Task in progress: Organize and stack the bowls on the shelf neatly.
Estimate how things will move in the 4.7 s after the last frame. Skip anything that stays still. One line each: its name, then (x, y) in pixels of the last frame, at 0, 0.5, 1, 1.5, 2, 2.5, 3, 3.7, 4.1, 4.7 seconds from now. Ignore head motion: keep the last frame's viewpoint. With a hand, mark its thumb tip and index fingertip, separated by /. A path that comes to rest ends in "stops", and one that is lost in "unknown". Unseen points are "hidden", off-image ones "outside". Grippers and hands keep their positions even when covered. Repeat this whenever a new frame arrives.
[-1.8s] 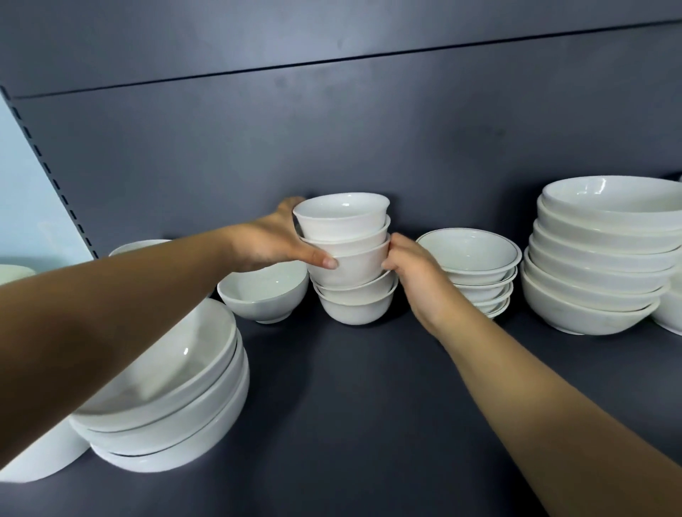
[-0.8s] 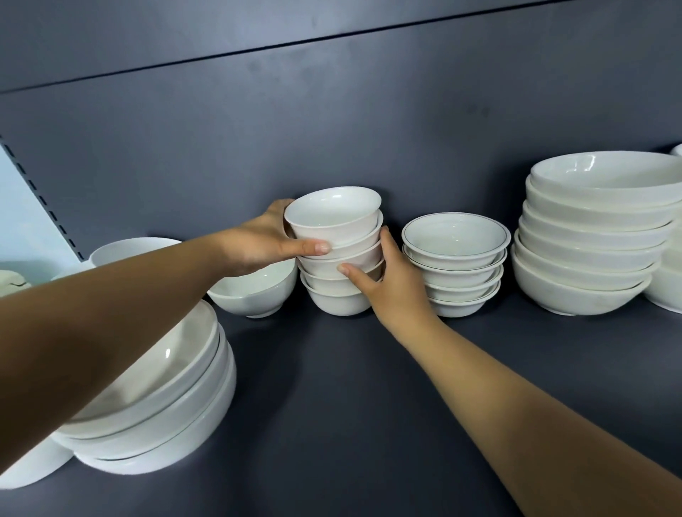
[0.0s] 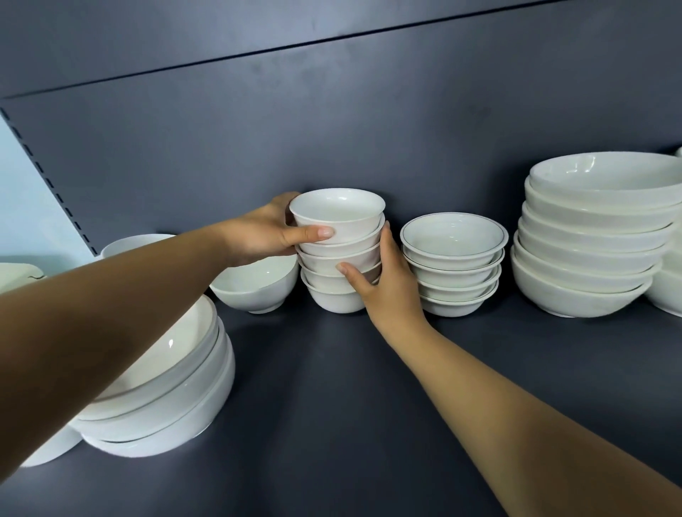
stack of three round white bowls: (158, 386) (158, 386) (158, 386) (219, 356) (378, 345) (387, 328) (423, 325) stops
deep white bowl: (51, 448) (51, 448) (51, 448) (51, 448) (51, 448) (51, 448) (51, 448) (36, 403) outside outside
left hand: (335, 228)/(336, 204) (190, 205)/(204, 201) (86, 438)/(62, 409) (143, 437)/(181, 367) (318, 405)/(310, 371) (330, 412)/(310, 348) outside outside outside outside
right hand: (338, 259)/(381, 213) (326, 276)/(371, 228) (194, 357)/(226, 290) (197, 377)/(237, 310) (344, 376)/(395, 313) (353, 383)/(432, 306) (93, 428)/(101, 388) outside/(110, 338) outside/(34, 340) outside

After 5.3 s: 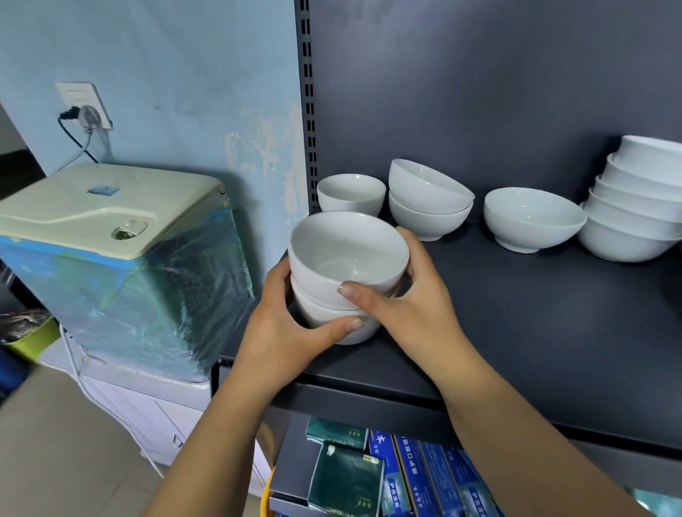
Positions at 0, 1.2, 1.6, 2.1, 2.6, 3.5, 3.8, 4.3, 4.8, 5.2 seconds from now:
deep white bowl: (341, 316) (412, 291) (412, 292) (414, 291) (411, 290) (418, 294) (430, 294) (354, 273) (333, 221) (342, 215)
deep white bowl: (347, 259) (425, 240) (426, 241) (427, 238) (425, 240) (431, 261) (434, 259) (351, 241) (331, 194) (342, 189)
deep white bowl: (351, 194) (353, 199) (335, 210) (321, 239) (384, 129) (441, 209) (438, 211) (350, 194) (331, 158) (344, 154)
left hand: (359, 328)/(307, 245) (364, 204)/(346, 187) (339, 218)/(304, 180) (328, 249)/(305, 217) (391, 150)/(370, 113) (459, 244)/(422, 186) (471, 285)/(394, 205) (380, 275)/(320, 201) (356, 213)/(309, 175) (369, 207)/(322, 176)
right hand: (333, 294)/(362, 232) (429, 289)/(437, 219) (436, 283)/(442, 222) (434, 282)/(439, 219) (427, 277)/(447, 223) (436, 280)/(444, 218) (484, 233)/(448, 189) (398, 233)/(413, 198) (414, 217)/(446, 199) (418, 224)/(449, 194)

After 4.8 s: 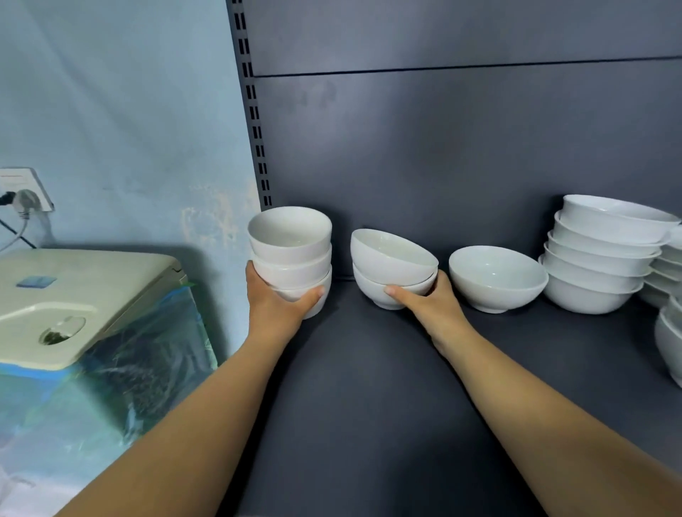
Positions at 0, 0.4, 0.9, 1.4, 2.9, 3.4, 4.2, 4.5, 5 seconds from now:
deep white bowl: (298, 296) (307, 288) (311, 283) (304, 284) stops
deep white bowl: (293, 271) (304, 263) (309, 255) (304, 258) stops
deep white bowl: (290, 235) (303, 228) stops
pair of nested white bowls: (393, 269) (395, 270) (424, 300) (434, 318) (398, 303) (393, 302) (412, 310) stops
shallow footed white bowl: (498, 278) (498, 278) (498, 278) (498, 278) (496, 277) (522, 311) (566, 307) (503, 251) (386, 230)
left hand: (321, 288)/(269, 252) (335, 280)/(283, 250) (339, 276)/(270, 249) (435, 313)/(400, 278) (419, 358)/(338, 253) (422, 348)/(342, 257) (500, 390)/(388, 235) (512, 344)/(449, 212) (374, 267)/(348, 216)
right hand: (381, 289)/(411, 264) (386, 295)/(413, 259) (421, 330)/(446, 280) (447, 332)/(454, 296) (478, 288)/(521, 266) (509, 335)/(546, 292) (634, 294)/(627, 281) (573, 225)/(559, 212) (401, 272)/(418, 212)

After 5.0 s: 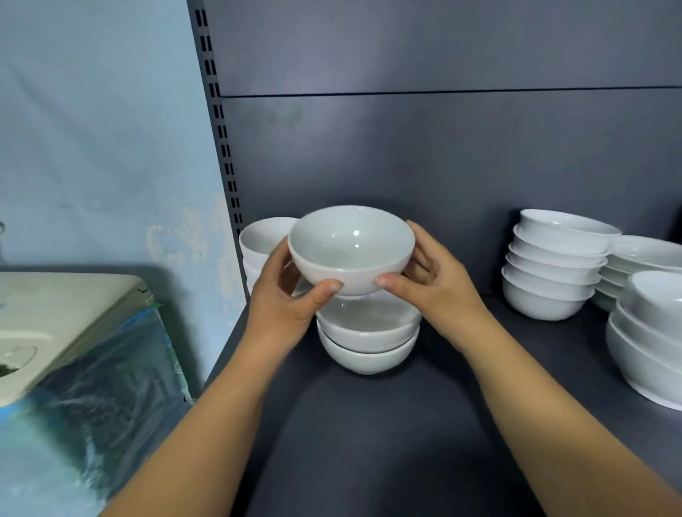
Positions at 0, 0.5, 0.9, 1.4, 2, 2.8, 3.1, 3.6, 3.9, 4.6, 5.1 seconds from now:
stack of three round white bowls: (650, 336) (650, 336) (650, 336) (650, 336) (650, 336) outside (619, 337) (486, 291) (473, 279) (466, 274) (462, 280)
pair of nested white bowls: (368, 333) (368, 333) (370, 338) (386, 316) (380, 288) (395, 294) stops
shallow footed white bowl: (352, 248) (366, 280) (366, 285) (387, 272) (382, 252) (391, 253) stops
left hand: (341, 285)/(316, 235) (354, 314)/(330, 267) (362, 332)/(332, 271) (406, 331)/(355, 256) (407, 299)/(335, 245) outside/(655, 312) (643, 391)/(584, 325) (507, 327)/(469, 288) (484, 312)/(464, 296) (470, 311)/(461, 307) outside
right hand: (368, 289)/(383, 230) (379, 320)/(393, 265) (386, 324)/(398, 262) (395, 299)/(410, 261) (456, 283)/(465, 267) outside outside/(645, 310) (511, 308)/(492, 299) (504, 287)/(477, 300) (501, 301)/(498, 300) outside

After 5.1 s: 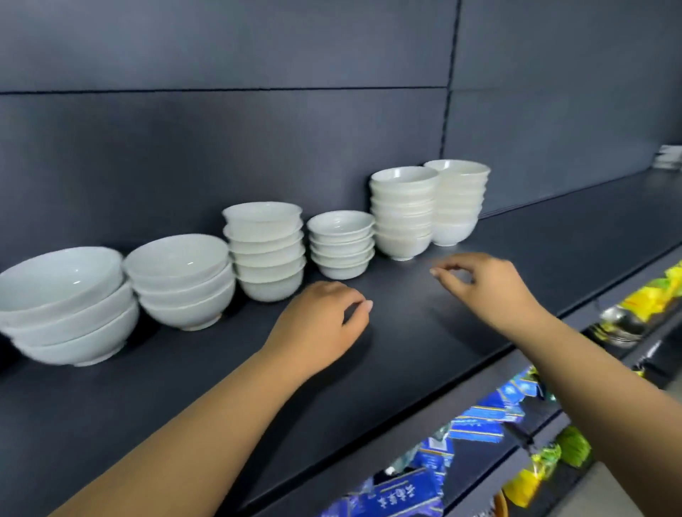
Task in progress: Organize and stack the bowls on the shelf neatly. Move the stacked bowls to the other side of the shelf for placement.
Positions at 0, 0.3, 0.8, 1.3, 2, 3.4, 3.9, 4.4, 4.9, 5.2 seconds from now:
tall stack of six white bowls: (457, 201) (457, 201) (457, 201) (453, 199) (451, 197) (681, 173) outside outside outside outside
left hand: (381, 295)/(364, 303) (519, 268)/(473, 287) (486, 217)/(483, 223) (470, 200)/(439, 198) (491, 191)/(443, 194) outside/(671, 151) outside outside outside outside
right hand: (432, 270)/(430, 268) (536, 251)/(530, 254) (534, 223)/(525, 228) (487, 184)/(481, 176) (483, 185)/(449, 183) outside outside outside outside outside

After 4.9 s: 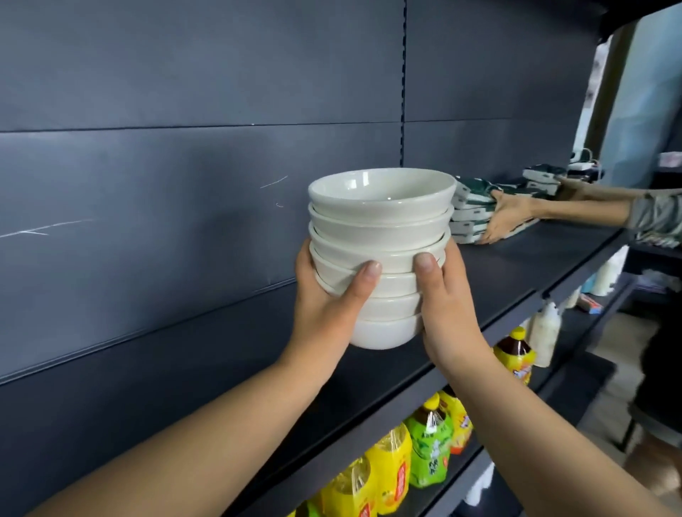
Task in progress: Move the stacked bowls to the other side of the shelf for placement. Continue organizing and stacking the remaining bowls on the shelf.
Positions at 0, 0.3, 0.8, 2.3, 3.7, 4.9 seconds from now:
tall stack of six white bowls: (380, 257) (417, 233) (456, 205) (407, 211) hidden hidden
left hand: (396, 276)/(340, 226) (436, 238)/(375, 211) (480, 204)/(421, 195) (429, 214)/(384, 207) outside unknown
right hand: (411, 250)/(405, 218) (444, 225)/(418, 205) (484, 197)/(441, 187) (423, 203)/(399, 204) (451, 467)/(420, 465) unknown

